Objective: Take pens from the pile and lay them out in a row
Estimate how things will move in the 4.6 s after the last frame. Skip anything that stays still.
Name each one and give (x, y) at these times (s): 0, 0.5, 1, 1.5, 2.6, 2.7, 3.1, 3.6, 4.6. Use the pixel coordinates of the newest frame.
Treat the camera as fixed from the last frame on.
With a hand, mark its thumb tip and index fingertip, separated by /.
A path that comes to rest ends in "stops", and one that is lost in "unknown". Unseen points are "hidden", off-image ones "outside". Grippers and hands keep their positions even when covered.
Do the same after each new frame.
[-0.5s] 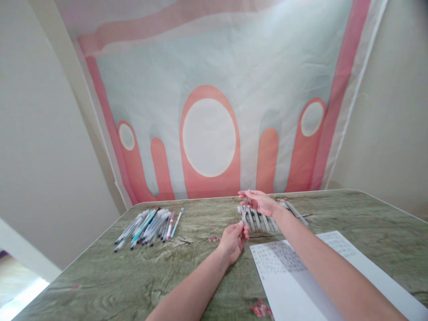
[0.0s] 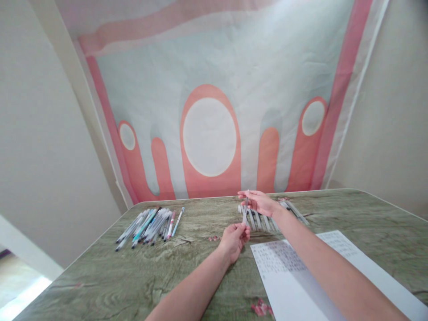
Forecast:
clear pen barrel: (245, 214) (245, 214) (245, 214) (245, 213) (256, 198) (264, 191) (243, 215) (242, 221) hidden
thin black ink refill: hidden hidden hidden hidden (249, 216) (246, 218) (234, 215) (235, 214) (235, 219)
left hand: (246, 223)/(247, 228) (245, 221)/(246, 226) (242, 220)/(245, 225) (242, 220)/(248, 226) (247, 229)/(249, 233) (242, 228)/(244, 233) (233, 227)/(235, 231) (236, 223)/(237, 233) (238, 226)/(237, 230)
right hand: (247, 194)/(241, 194) (247, 194)/(242, 193) (246, 194)/(241, 194) (246, 194)/(241, 193) (263, 182)/(260, 181) (271, 179)/(268, 179) (243, 201)/(244, 196) (238, 205)/(240, 201) (238, 208)/(237, 211)

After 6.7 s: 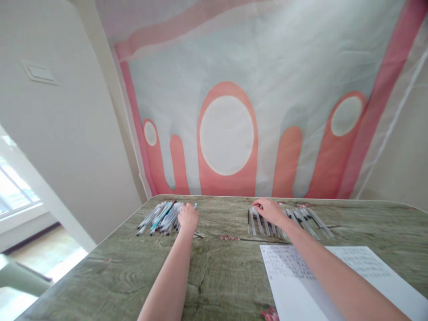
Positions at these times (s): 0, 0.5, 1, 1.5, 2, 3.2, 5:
white and pink pen: (184, 215) (183, 213) (191, 202) (243, 211) (249, 215) (250, 217) hidden
pink pen cap: hidden hidden (192, 198) (219, 203) (253, 210) (254, 213) (248, 214)
left hand: (196, 211)/(191, 210) (189, 207)/(183, 213) (192, 203)/(188, 206) (247, 214)/(246, 212) (250, 215)/(250, 222) (251, 216)/(253, 223) unknown
right hand: (257, 207)/(254, 207) (256, 207)/(254, 208) (255, 206)/(253, 208) (252, 198)/(254, 209) (255, 202)/(255, 210) (256, 211)/(255, 209) (247, 208)/(249, 207)

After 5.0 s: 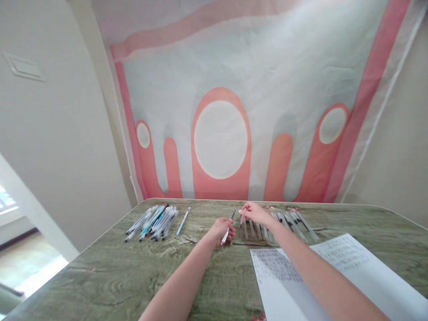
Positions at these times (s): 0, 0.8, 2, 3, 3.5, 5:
white and pink pen: hidden (226, 237) (227, 228) (224, 215) (227, 217) (234, 223)
white and light blue pen: (183, 221) (183, 221) (183, 221) (183, 221) (183, 221) (189, 213)
handwritten sheet of paper: (324, 280) (279, 279) (237, 293) stops
right hand: (240, 212)/(243, 211) (241, 214)/(244, 218) (235, 241)/(235, 246) (234, 212)/(234, 207) (243, 212)/(242, 211) (250, 216)/(248, 214)

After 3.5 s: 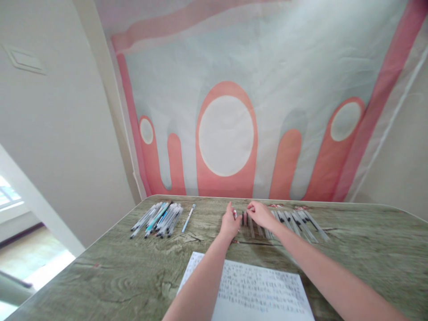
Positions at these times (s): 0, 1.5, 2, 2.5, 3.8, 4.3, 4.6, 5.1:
white and pink pen: (235, 215) (244, 220) stops
white and light blue pen: (188, 218) (197, 210) (247, 207) (245, 234) (230, 228) (231, 228) (232, 226) (231, 222)
left hand: (240, 217)/(231, 203) (194, 214)/(193, 213) (244, 212)/(246, 211) (252, 212)/(252, 221) (228, 211)/(229, 208) (231, 210)/(231, 209) (229, 209)/(230, 207) (225, 206)/(228, 204)
right hand: (250, 210)/(248, 209) (258, 214)/(255, 212) (261, 206)/(258, 205) (255, 207)/(250, 212) (237, 208)/(238, 209) (239, 209)/(239, 210) (237, 217)/(238, 224) (232, 229)/(234, 239)

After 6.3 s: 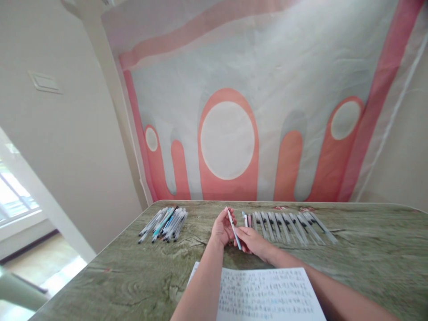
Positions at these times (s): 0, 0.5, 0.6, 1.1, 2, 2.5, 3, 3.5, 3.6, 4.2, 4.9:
white and light blue pen: (233, 229) (235, 231) (236, 229) (235, 230) (246, 214) (256, 208) (255, 210) (241, 229) (241, 229) (248, 248) (243, 229)
slim pen refill: hidden hidden hidden hidden hidden hidden hidden hidden hidden (217, 226) (238, 223)
left hand: (227, 210)/(230, 210) (227, 210)/(230, 211) (228, 210)/(230, 211) (227, 210)/(230, 211) (240, 220)/(241, 219) (242, 222)/(242, 223) (241, 221)/(241, 221) (232, 211)/(235, 210) (231, 211)/(234, 210) (211, 209)/(212, 211) (235, 213)/(235, 210)
right hand: (235, 228)/(235, 240) (235, 230)/(236, 238) (233, 231)/(237, 237) (234, 230)/(236, 238) (242, 218)/(242, 223) (252, 209)/(252, 213) (250, 212)/(251, 217) (238, 232)/(241, 236) (238, 233)/(241, 237) (247, 257)/(250, 255) (238, 232)/(243, 236)

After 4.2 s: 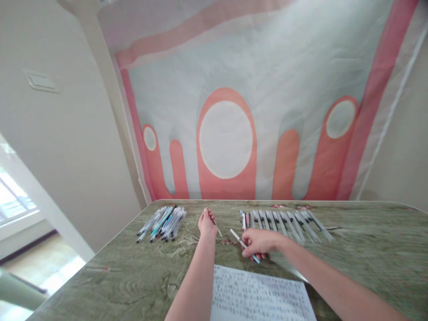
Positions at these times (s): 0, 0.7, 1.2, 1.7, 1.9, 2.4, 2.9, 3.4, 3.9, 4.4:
white and light blue pen: (245, 246) (240, 227) (240, 228) (235, 227) (237, 227) (241, 225) stops
handwritten sheet of paper: (247, 297) (247, 297) (247, 297) (247, 297) (247, 297) (247, 297) (247, 297) (240, 300) (245, 305) (243, 305)
white pen with dark tip: hidden hidden hidden hidden hidden hidden hidden (172, 217) (215, 212) (241, 224)
slim pen refill: (215, 225) (235, 222) (237, 218) (234, 221) (236, 220) (237, 225) (237, 225) (237, 225) (237, 225) hidden
left hand: (209, 208)/(210, 209) (233, 211)/(233, 208) (240, 214)/(241, 214) (238, 216)/(237, 218) (238, 216)/(238, 218) (234, 218)/(236, 216) (203, 216)/(203, 213) (179, 219)/(175, 220) (215, 204)/(217, 208) (244, 214)/(246, 219)
right hand: (244, 255)/(247, 253) (235, 230)/(240, 235) (235, 228)/(240, 235) (236, 246)/(241, 251) (237, 246)/(241, 250) (236, 247)/(241, 251) (235, 250)/(239, 252) (243, 295)/(234, 268) (233, 307)/(229, 285) (249, 206)/(246, 211)

